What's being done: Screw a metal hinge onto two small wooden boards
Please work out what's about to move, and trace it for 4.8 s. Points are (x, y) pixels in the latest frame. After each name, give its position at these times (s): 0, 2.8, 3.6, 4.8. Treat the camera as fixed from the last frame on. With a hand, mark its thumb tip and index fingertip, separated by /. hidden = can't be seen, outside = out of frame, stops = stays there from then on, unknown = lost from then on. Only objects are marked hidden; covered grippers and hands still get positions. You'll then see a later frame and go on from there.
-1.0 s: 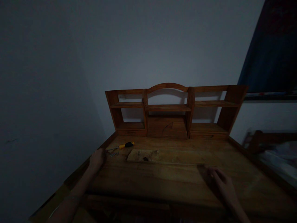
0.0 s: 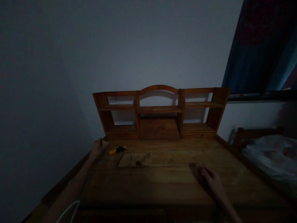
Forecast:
right hand: (201, 168)/(199, 172) (202, 169)/(201, 171) (203, 168)/(201, 169) (169, 145)/(168, 144)

